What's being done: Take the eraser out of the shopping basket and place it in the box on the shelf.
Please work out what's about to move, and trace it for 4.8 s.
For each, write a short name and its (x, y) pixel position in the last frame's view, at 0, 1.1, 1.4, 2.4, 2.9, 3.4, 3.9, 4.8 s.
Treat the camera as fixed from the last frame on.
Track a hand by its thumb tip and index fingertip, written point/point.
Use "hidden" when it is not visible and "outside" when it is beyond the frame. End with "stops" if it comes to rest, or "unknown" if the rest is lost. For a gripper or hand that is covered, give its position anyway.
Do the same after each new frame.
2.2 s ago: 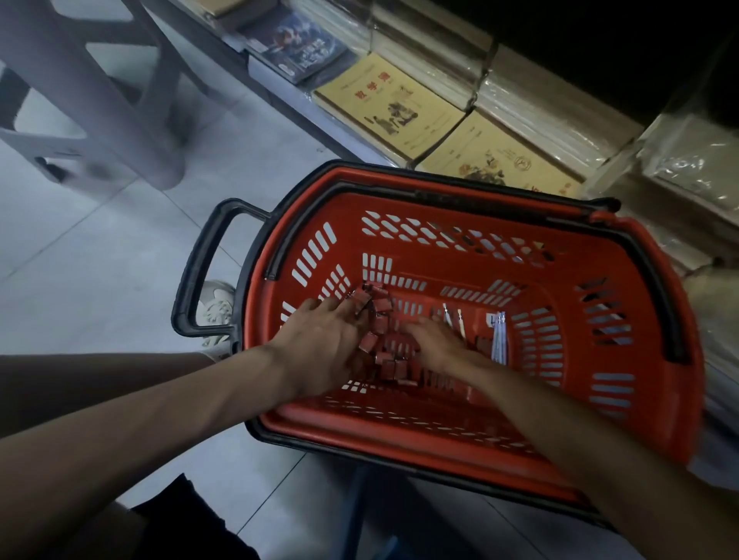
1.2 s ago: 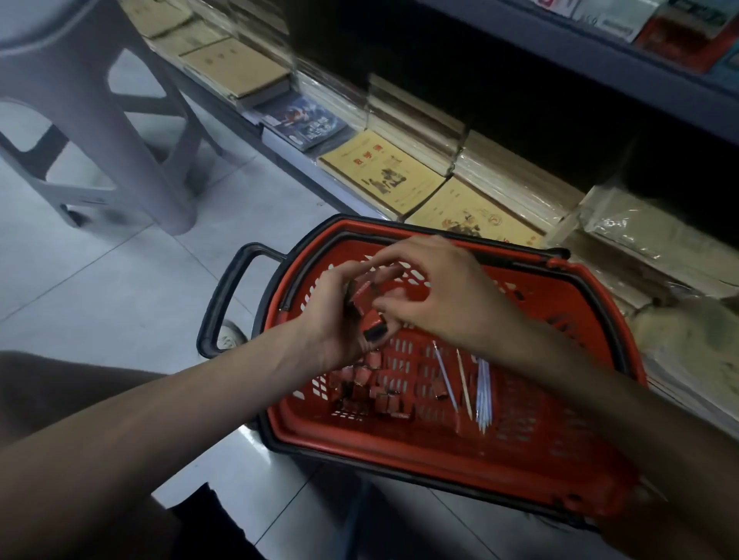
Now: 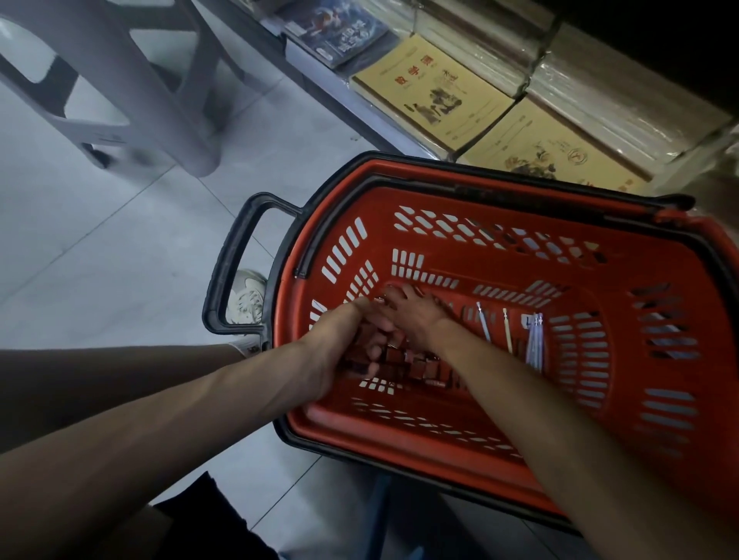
bunch of red erasers: (363, 346) (372, 336) (380, 331) (568, 230) outside hidden outside hidden
red-sleeved black eraser: hidden (448, 316) (491, 306) outside hidden hidden hidden hidden
left hand: (388, 322)/(396, 324) (382, 297)/(400, 315) (388, 291)/(413, 315) (659, 191)/(661, 156) unknown
right hand: (415, 343)/(377, 298) (437, 328)/(436, 313) (478, 322)/(475, 318) outside unknown

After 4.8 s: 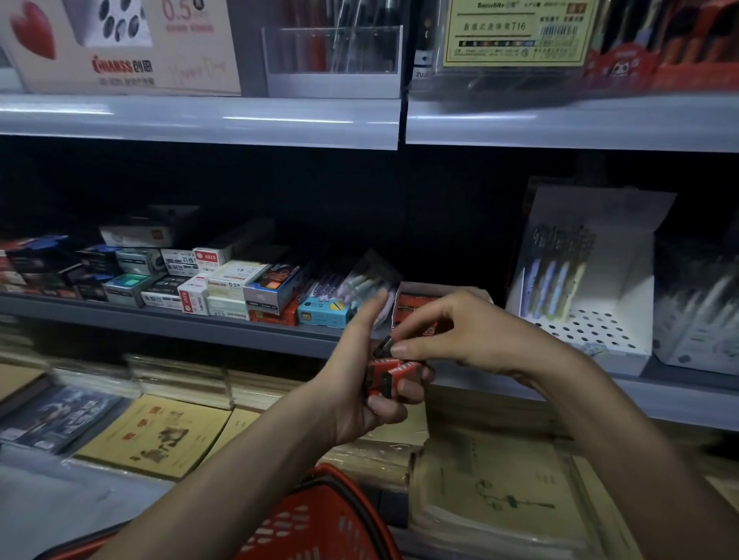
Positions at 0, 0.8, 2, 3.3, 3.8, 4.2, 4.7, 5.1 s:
bunch of red erasers: (390, 376) hidden hidden hidden hidden hidden (379, 358) (401, 362)
red-sleeved black eraser: (387, 349) (419, 309) (403, 321) (407, 327) (408, 327) (404, 327) (410, 325) hidden
left hand: (392, 293)/(433, 354) (365, 343)/(383, 320) (383, 353)/(396, 313) (385, 352)/(397, 309) (387, 352)/(397, 311) (384, 353)/(397, 312) (379, 303)/(410, 316) (402, 289)/(443, 325)
right hand: (394, 349)/(389, 341) (430, 310)/(431, 299) (402, 321)/(405, 312) (433, 325)/(400, 323) (431, 332)/(404, 327) (420, 322)/(407, 329) (445, 286)/(422, 284) (422, 341)/(414, 341)

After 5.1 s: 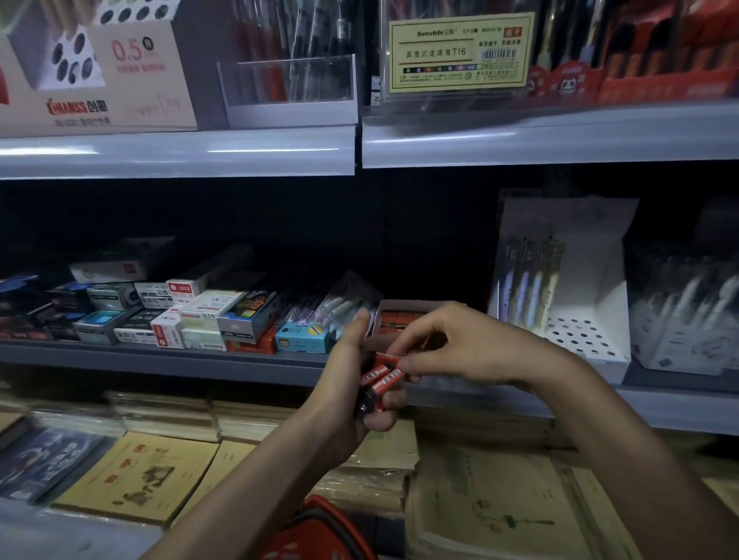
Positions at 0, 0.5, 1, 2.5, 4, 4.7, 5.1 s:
red-sleeved black eraser: (386, 361) (412, 327) (403, 346) hidden hidden hidden hidden
red-sleeved black eraser: hidden hidden hidden (394, 366) (421, 348) (430, 341) (424, 349)
left hand: (373, 312)/(418, 345) (366, 348)/(380, 334) (369, 364)/(384, 337) (368, 309)/(423, 348) (402, 368)/(393, 342) (395, 357)/(393, 355) (395, 357)/(393, 356)
right hand: (396, 363)/(388, 364) (417, 321)/(424, 316) (401, 341)/(398, 332) (403, 356)/(387, 355) (417, 353)/(418, 344) (427, 319)/(416, 319) (421, 356)/(415, 344)

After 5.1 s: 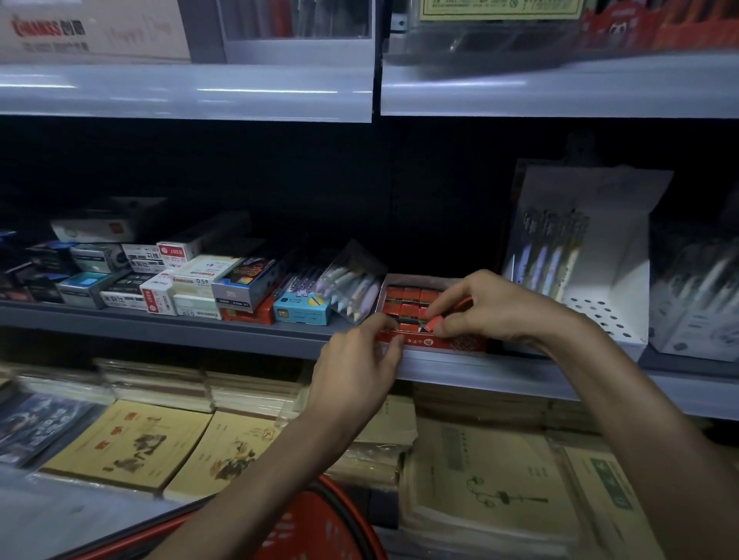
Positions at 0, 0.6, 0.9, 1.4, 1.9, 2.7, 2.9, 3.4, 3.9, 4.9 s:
red-sleeved black eraser: hidden hidden hidden hidden hidden (420, 310) (459, 286) (457, 320) (449, 323) (449, 326)
left hand: (401, 332)/(398, 331) (399, 333)/(397, 331) (399, 330)/(396, 329) (401, 335)/(397, 337) (375, 300)/(394, 310) (381, 269)/(437, 306) (408, 301)/(417, 295) (411, 336)/(415, 334) (410, 335)/(412, 342) (422, 331)/(426, 314)
right hand: (429, 331)/(422, 319) (425, 320)/(428, 320) (424, 315)/(423, 323) (431, 334)/(428, 327) (458, 305)/(427, 305) (440, 309)/(436, 305) (472, 280)/(471, 281) (463, 316)/(458, 307) (451, 323)/(449, 311) (459, 310)/(448, 314)

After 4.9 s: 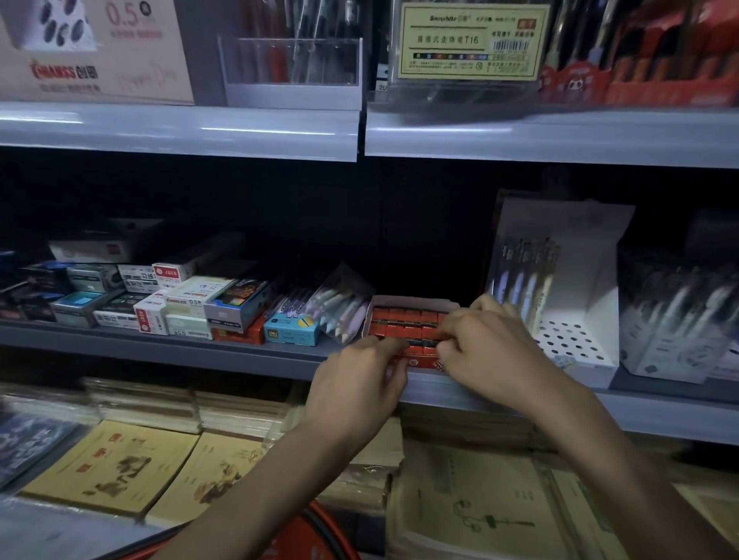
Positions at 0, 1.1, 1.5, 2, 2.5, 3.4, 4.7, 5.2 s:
red-sleeved black eraser: hidden hidden (393, 361) (443, 310) (465, 330) (467, 328) (450, 347) (449, 351)
left hand: (405, 353)/(410, 336) (400, 355)/(404, 354) (341, 283)/(407, 306) (422, 317)/(437, 308) (407, 376)/(422, 349) (413, 367)/(422, 351) stops
right hand: (441, 333)/(432, 336) (447, 342)/(456, 369) (421, 342)/(395, 328) (456, 298)/(443, 293) (469, 314)/(456, 310) (456, 338)/(449, 309) (437, 339)/(440, 337) (447, 350)/(445, 341)

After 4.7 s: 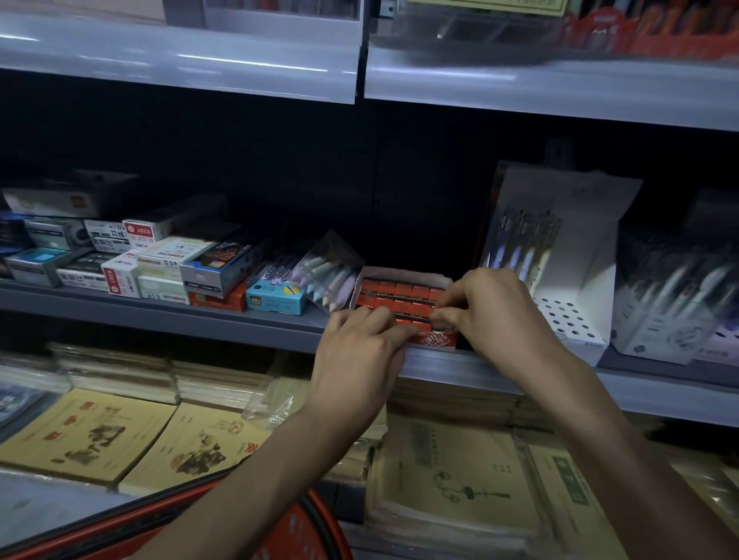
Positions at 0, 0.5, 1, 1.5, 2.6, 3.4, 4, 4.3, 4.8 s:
left hand: (405, 341)/(413, 323) (406, 339)/(417, 325) (408, 327)/(415, 326) (415, 347)/(414, 327) (400, 341)/(404, 327) outside/(21, 546) outside outside outside
right hand: (429, 312)/(432, 310) (439, 324)/(437, 314) (449, 318)/(440, 317) (439, 329)/(444, 341) (424, 292)/(427, 309) outside/(139, 513) outside outside outside

